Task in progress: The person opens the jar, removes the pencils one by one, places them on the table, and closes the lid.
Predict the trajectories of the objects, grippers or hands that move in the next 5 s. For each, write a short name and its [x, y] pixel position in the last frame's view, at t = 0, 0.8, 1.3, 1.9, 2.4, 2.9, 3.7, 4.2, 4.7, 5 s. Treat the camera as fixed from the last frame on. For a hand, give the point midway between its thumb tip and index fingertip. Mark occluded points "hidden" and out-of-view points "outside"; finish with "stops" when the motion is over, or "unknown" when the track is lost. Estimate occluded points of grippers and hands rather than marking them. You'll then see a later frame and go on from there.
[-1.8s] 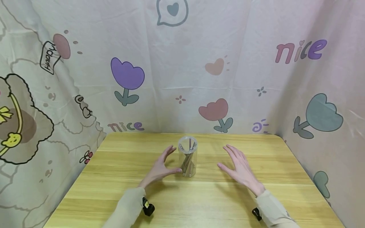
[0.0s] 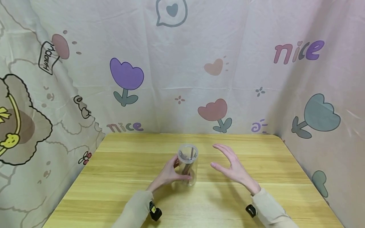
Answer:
clear plastic jar: [188, 168] [190, 172] [192, 174] [193, 174] [193, 175] [193, 174] [193, 175] [191, 175] stops
clear round jar lid: [188, 153] [190, 156] [192, 157] [193, 158] [193, 158] [194, 158] [193, 158] [192, 158] stops
left hand: [184, 167] [186, 171] [188, 172] [189, 173] [190, 174] [191, 175] [190, 176] stops
right hand: [208, 156] [195, 158] [189, 159] [186, 159] [188, 159] [189, 159] [187, 160] [186, 160] stops

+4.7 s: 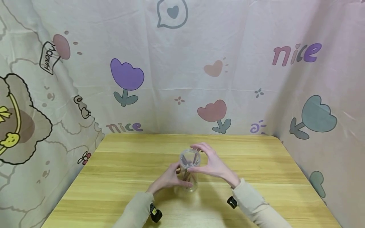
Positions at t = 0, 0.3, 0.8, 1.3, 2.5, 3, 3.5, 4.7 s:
clear round jar lid: [190, 158] [190, 158] [190, 158] [190, 158] [191, 156] [198, 153] [210, 160] [209, 190]
right hand: [184, 159] [184, 159] [183, 160] [184, 159] [185, 156] [194, 153] [207, 161] [204, 192]

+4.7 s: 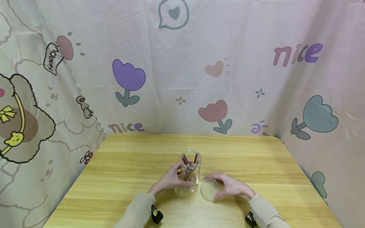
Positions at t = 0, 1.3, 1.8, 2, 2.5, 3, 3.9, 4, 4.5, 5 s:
right hand: [205, 192] [205, 171] [200, 156] [196, 154] [191, 156] [189, 156] [189, 155] [188, 155] stops

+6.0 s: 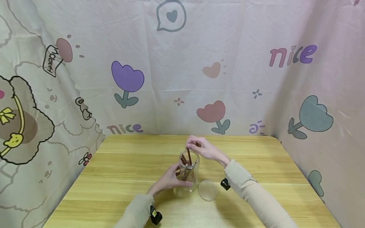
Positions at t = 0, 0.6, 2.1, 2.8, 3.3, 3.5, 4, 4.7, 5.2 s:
red striped pencil: [191, 164] [196, 155] [216, 136] [222, 163] [224, 171] [223, 173] [221, 174] stops
right hand: [181, 149] [187, 131] [213, 116] [215, 144] [216, 154] [215, 157] [214, 159] stops

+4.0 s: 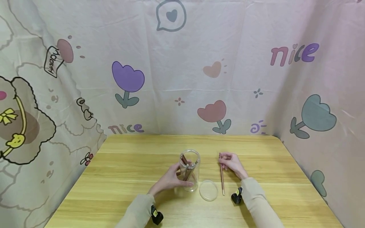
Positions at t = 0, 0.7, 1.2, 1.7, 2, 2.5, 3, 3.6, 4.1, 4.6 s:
right hand: [215, 159] [214, 160] [214, 161] [214, 160] [215, 159] [215, 155] [209, 150] [195, 157] [191, 158] [189, 161]

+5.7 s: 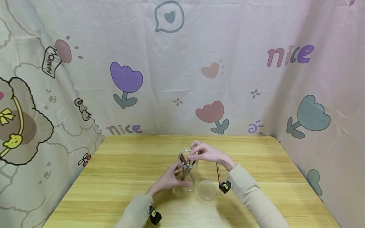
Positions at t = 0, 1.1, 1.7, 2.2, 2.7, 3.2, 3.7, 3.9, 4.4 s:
yellow pencil: [188, 172] [189, 166] [194, 159] [201, 148] [212, 142] [225, 145] [228, 157] [227, 160] [226, 167]
right hand: [184, 161] [183, 148] [192, 136] [206, 129] [222, 120] [227, 122] [223, 135] [222, 140] [218, 146]

